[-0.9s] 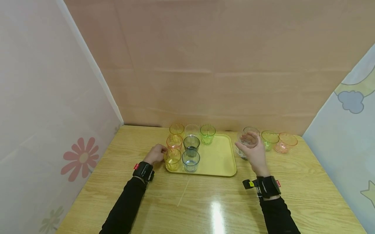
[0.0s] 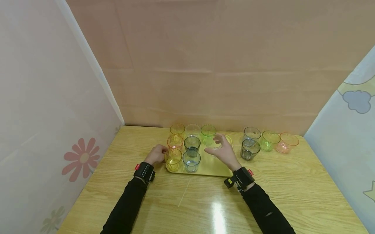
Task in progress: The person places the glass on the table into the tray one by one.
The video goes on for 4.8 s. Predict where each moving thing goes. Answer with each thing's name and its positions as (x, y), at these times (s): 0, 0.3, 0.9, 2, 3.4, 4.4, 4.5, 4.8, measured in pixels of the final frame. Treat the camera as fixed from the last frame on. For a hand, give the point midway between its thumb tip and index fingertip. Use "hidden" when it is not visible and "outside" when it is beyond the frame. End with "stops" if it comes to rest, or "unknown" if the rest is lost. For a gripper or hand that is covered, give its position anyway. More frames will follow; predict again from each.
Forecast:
right hand: (214, 143) (210, 143) (211, 147) (212, 147) (256, 138) (255, 147) stops

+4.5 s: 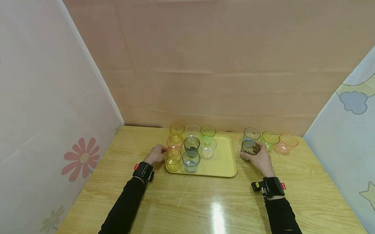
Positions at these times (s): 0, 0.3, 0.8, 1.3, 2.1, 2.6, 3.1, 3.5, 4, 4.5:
dark gray glass: (250, 150) (250, 150) (250, 149) (242, 148) (222, 157) (214, 161) (211, 162) stops
right hand: (255, 148) (254, 148) (251, 144) (243, 146) (221, 156) (214, 161) (212, 162) (212, 162) (212, 163) (220, 165)

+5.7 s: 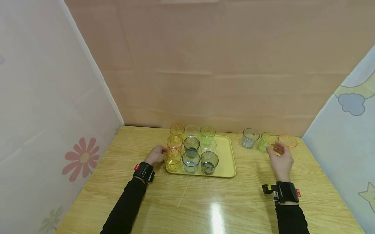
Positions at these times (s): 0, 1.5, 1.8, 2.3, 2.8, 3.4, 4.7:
pink glass: (287, 143) (285, 144) (285, 144) (287, 146) (290, 147) (290, 145) (271, 142)
right hand: (277, 145) (297, 144) (295, 142) (295, 142) (295, 144) (296, 140) (273, 137)

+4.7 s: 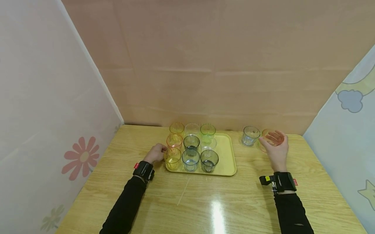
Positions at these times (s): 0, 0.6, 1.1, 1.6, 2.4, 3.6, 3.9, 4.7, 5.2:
pink glass: (272, 140) (253, 139) (240, 135) (231, 135) (224, 135) stops
right hand: (273, 135) (255, 134) (241, 131) (232, 132) (227, 133) (228, 134) (233, 136) (250, 139) (274, 140)

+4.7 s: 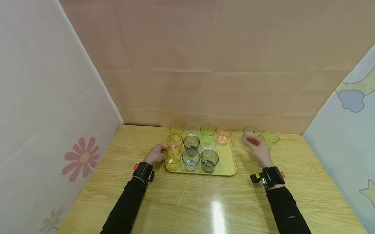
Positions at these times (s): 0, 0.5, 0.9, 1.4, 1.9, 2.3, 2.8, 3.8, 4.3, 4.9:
green glass: (270, 139) (270, 139) (270, 139) (269, 140) (269, 140) (269, 140) (274, 140) (254, 139) (239, 141) (230, 146)
right hand: (250, 139) (275, 140) (285, 139) (280, 136) (276, 135) (275, 135) (278, 133) (255, 134) (240, 139) (231, 145)

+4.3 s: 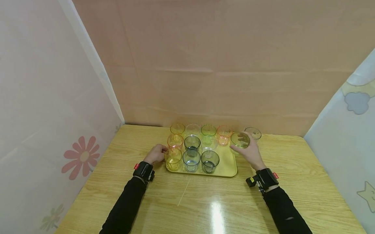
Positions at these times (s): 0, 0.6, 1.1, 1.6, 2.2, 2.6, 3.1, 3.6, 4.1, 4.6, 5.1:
green glass: (240, 142) (231, 146) (228, 148) stops
right hand: (241, 140) (232, 145) (230, 147) (229, 147) (229, 148) (236, 149) (245, 147) (261, 142) (261, 135) (257, 135) (257, 134)

